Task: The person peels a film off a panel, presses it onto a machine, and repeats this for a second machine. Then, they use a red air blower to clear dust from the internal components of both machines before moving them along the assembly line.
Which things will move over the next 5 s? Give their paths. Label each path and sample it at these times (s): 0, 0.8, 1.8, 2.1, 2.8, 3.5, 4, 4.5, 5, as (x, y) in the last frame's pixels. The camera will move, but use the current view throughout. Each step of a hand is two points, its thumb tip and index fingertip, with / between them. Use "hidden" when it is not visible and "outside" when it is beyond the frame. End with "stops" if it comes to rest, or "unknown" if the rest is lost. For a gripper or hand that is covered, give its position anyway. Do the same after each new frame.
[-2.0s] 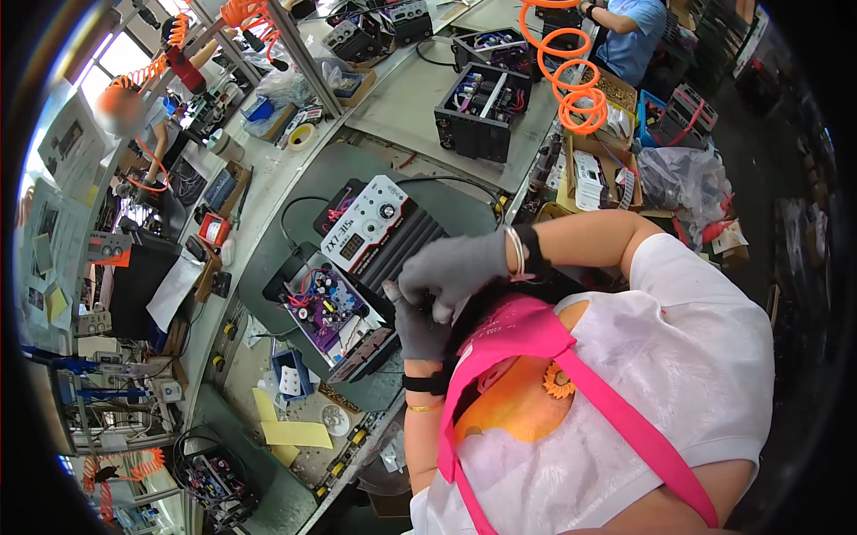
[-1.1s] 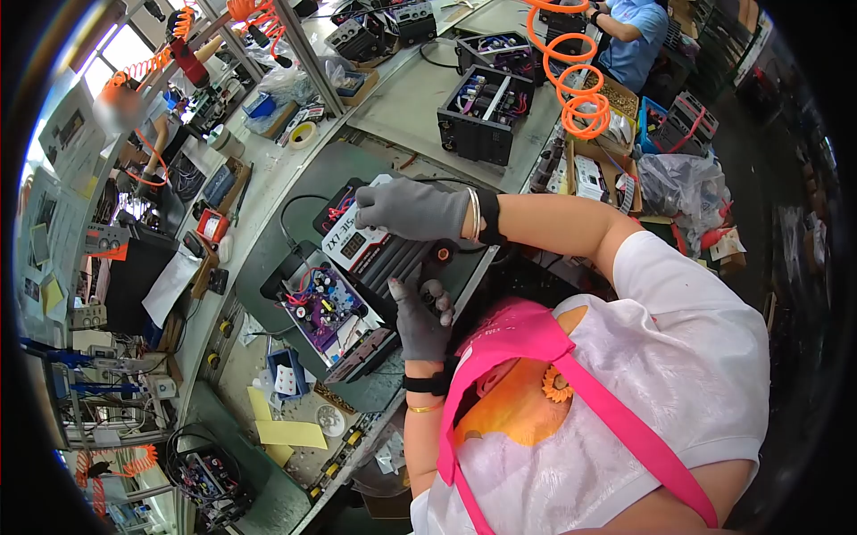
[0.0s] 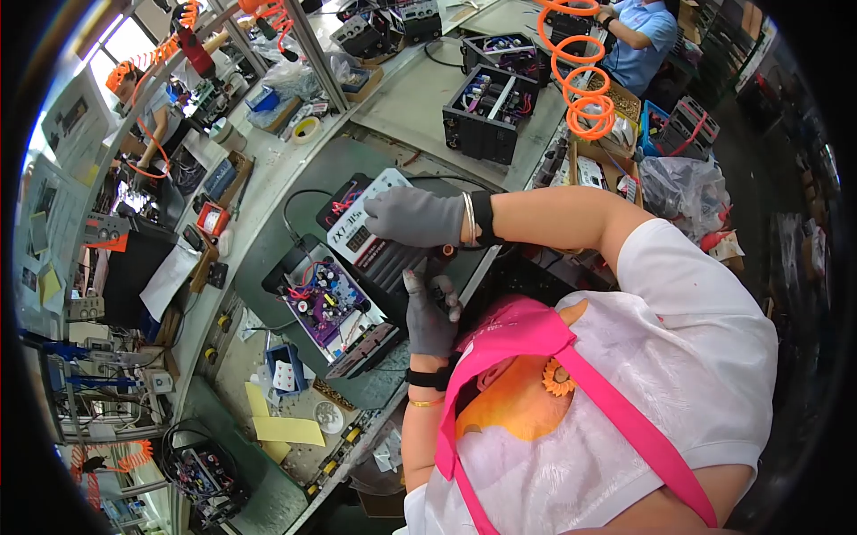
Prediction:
welding machine with white panel and purple board: (388, 238) (415, 254) (410, 252) (411, 249) (396, 246) stops
welding machine with white panel and purple board: (329, 306) (329, 306) (329, 306) (334, 306) (314, 325) (288, 319) (288, 318) (288, 321) (282, 318)
left hand: (405, 273)/(437, 259) (484, 327)/(489, 324) (383, 353)/(385, 354) (388, 357)/(391, 358) (314, 363)/(360, 349) (298, 348)/(340, 320) (303, 347)/(342, 321) (308, 347)/(341, 320) (310, 349)/(343, 321)
right hand: (386, 231)/(385, 224) (467, 317)/(455, 307) (472, 305)/(453, 289) (478, 291)/(455, 285) (373, 365)/(358, 357) (313, 311)/(297, 307) (304, 284)/(282, 280) (294, 281)/(284, 282) (296, 288)/(293, 282)

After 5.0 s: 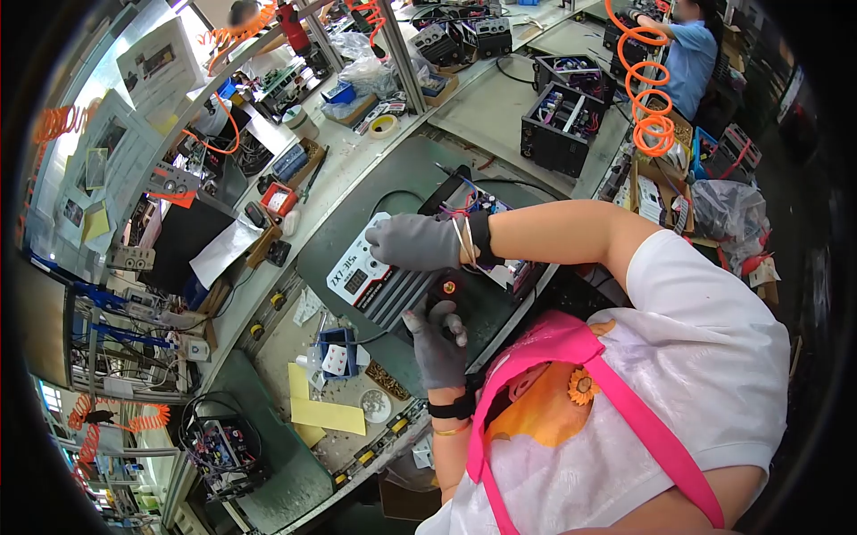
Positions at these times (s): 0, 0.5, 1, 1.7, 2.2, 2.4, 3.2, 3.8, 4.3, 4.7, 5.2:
welding machine with white panel and purple board: (482, 227) (482, 227) (482, 227) (482, 227) (482, 227) (482, 227) (482, 227) (482, 227) (485, 227) (447, 204) (444, 201)
welding machine with white panel and purple board: (386, 274) (387, 276) (387, 271) (391, 279) (391, 282) (393, 280) (404, 292) (422, 291) (428, 294) (400, 256) (402, 256)
left hand: (400, 315)/(432, 294) (406, 314)/(434, 292) (410, 313)/(443, 292) (390, 320)/(436, 295) (393, 321)/(437, 295) (397, 322)/(439, 296) (415, 330)/(455, 307) (477, 343)/(483, 333) (494, 351)/(497, 339) (459, 295)/(467, 286) (377, 335)/(352, 332)
right hand: (392, 255)/(389, 249) (389, 255)/(385, 250) (457, 325)/(437, 323) (381, 260)/(362, 262) (383, 273)/(376, 268) (386, 280)/(382, 271) (404, 283)/(374, 269) (480, 321)/(453, 309) (528, 249)/(531, 246) (485, 218)/(492, 208) (532, 197)/(541, 193)

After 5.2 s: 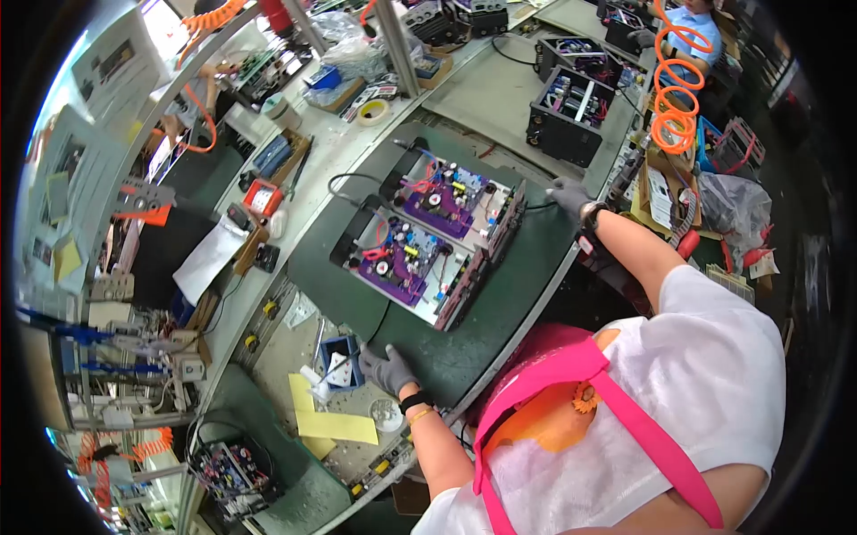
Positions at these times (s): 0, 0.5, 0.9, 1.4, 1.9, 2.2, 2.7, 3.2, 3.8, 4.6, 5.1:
welding machine with white panel and purple board: (454, 199) (454, 199) (454, 199) (454, 199) (454, 199) (454, 199) (454, 199) (454, 199) (370, 297) (253, 486) (253, 486)
welding machine with white panel and purple board: (408, 262) (408, 262) (408, 262) (408, 262) (402, 265) (399, 261) (402, 263) (405, 262) (337, 366) (228, 510) (228, 510)
dark green pallet board: (428, 265) (428, 265) (428, 265) (428, 265) (428, 265) (431, 260) (423, 258) (421, 251) (352, 341) (249, 487) (275, 455)
left hand: (386, 347)/(359, 346) (344, 339)/(341, 340) (464, 349)/(460, 338) (495, 349)/(483, 334) (455, 332)/(428, 334) (458, 331)/(429, 326) (451, 330)/(432, 321) (454, 330)/(440, 327) (400, 415)/(379, 421) (402, 448)/(389, 447) (453, 383)/(446, 376)
right hand: (544, 190)/(552, 186) (555, 198)/(570, 190) (560, 196)/(557, 175) (530, 317)/(519, 312) (470, 308)/(452, 300) (432, 295)/(419, 291) (464, 288)/(445, 273) (537, 195)/(543, 187) (505, 258)/(497, 257) (374, 445)/(359, 435) (527, 228)/(520, 215)

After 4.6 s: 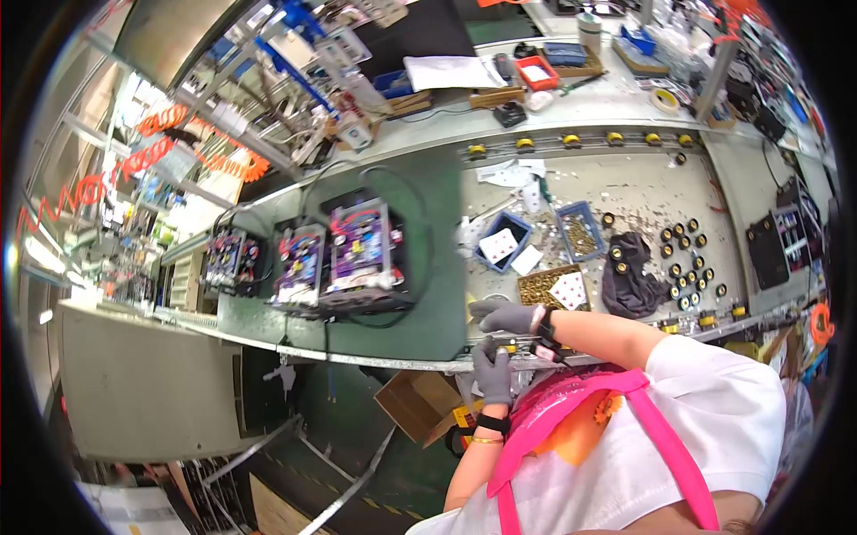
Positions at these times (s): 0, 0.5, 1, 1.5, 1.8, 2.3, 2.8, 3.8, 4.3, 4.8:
dark green pallet board: (375, 254) (591, 234) (591, 234) (591, 234) (591, 234) (591, 234) (591, 234) (591, 234) (327, 258) (326, 256)
light grey pallet board: (763, 214) (763, 214) (769, 217) (753, 220) (713, 224) (626, 237) (588, 241) stops
black open-frame welding machine: (781, 246) (781, 246) (781, 245) (771, 245) (747, 247) (675, 258) (604, 268) (608, 305) (634, 308) (634, 308)
black open-frame welding machine: (803, 214) (803, 214) (807, 217) (803, 221) (789, 223) (756, 227) (692, 225) (619, 175) (611, 210) (613, 213)
left hand: (503, 351)/(490, 340) (598, 336)/(595, 326) (649, 343)/(647, 337) (641, 357)/(639, 351) (616, 335)/(615, 329) (576, 268)/(562, 256) (561, 276)/(534, 245) (580, 307)/(555, 277) (414, 322)/(381, 329) (406, 323)/(375, 329)
right hand: (485, 327)/(472, 308) (718, 283)/(719, 271) (748, 281)/(747, 260) (734, 267)/(738, 252) (678, 276)/(681, 267) (601, 368)/(589, 357) (728, 249)/(741, 227) (661, 202)/(666, 204) (667, 224)/(666, 222) (668, 224)/(661, 215)

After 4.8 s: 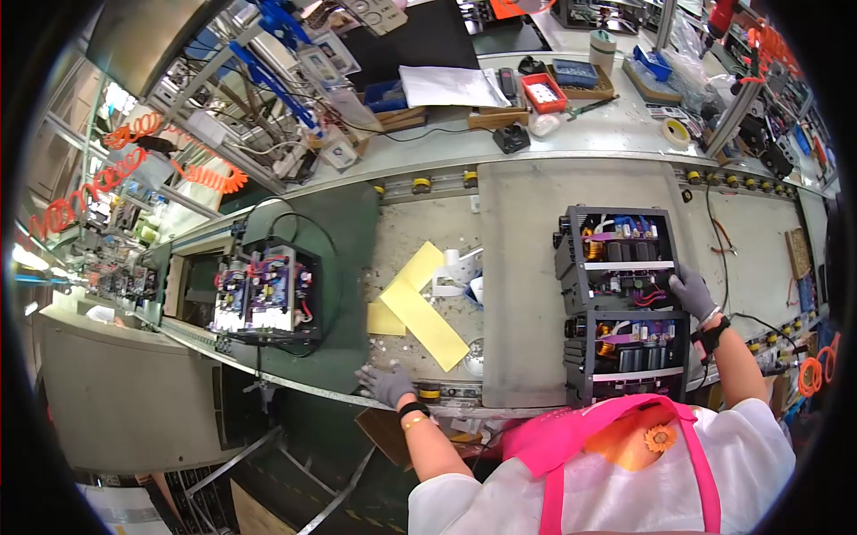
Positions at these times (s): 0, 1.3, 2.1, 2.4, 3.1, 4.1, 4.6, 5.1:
black open-frame welding machine: (629, 356) (624, 345) (647, 359) (647, 359) (647, 349) (652, 356) (667, 358) (674, 354)
red squeeze bottle with nozzle: hidden (738, 446) (773, 392) (738, 278) (622, 223) (747, 301) (716, 290) (707, 285)
left hand: (393, 362)/(360, 368) (596, 344)/(572, 324) (609, 350)/(588, 324) (611, 350)/(588, 324) (608, 347)/(583, 324) (598, 345)/(576, 324) (607, 347)/(584, 325) (609, 347)/(588, 325)
right hand: (674, 279)/(667, 267) (744, 452)/(744, 458) (781, 403)/(781, 391) (751, 302)/(764, 267) (629, 231)/(638, 208) (767, 307)/(761, 297) (725, 296)/(735, 280) (715, 288)/(724, 273)

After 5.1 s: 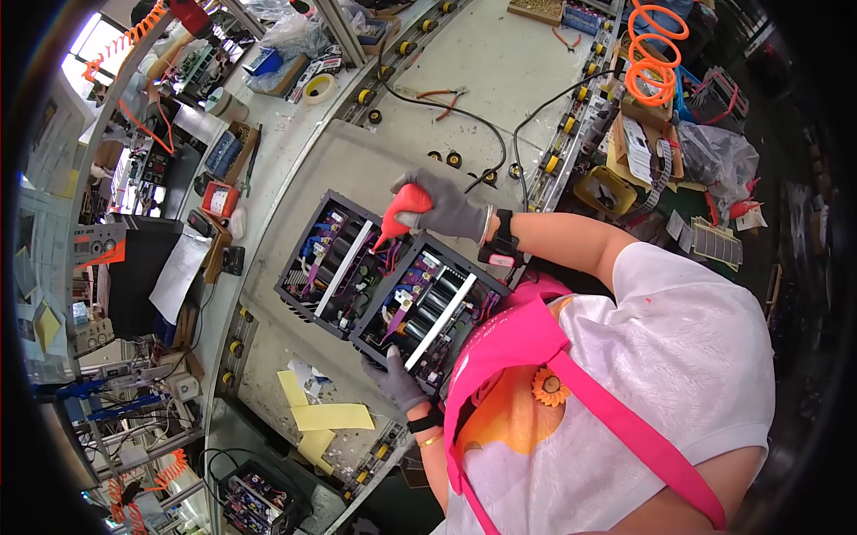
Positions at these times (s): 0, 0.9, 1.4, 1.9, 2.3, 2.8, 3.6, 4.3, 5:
black open-frame welding machine: (430, 310) (411, 326) (404, 327) (400, 328) (392, 331) (392, 331) (411, 324) (439, 329) (440, 341)
red squeeze bottle with nozzle: (404, 210) (368, 293) (362, 293) (366, 297) (342, 301) (338, 314) (405, 223) (448, 233) (460, 246)
left hand: (390, 350)/(366, 349) (391, 350)/(366, 349) (390, 349)/(366, 349) (372, 355)/(365, 348) (339, 343)/(346, 331) (338, 341)/(342, 331) (338, 332)/(339, 328) (363, 366)/(374, 356) (346, 318)/(334, 313)
right hand: (401, 217)/(399, 188) (372, 304)/(355, 289) (371, 302)/(348, 291) (372, 304)/(350, 292) (346, 316)/(327, 293) (343, 328)/(323, 308) (426, 204)/(413, 210) (470, 211)/(451, 225) (486, 216)/(457, 244)

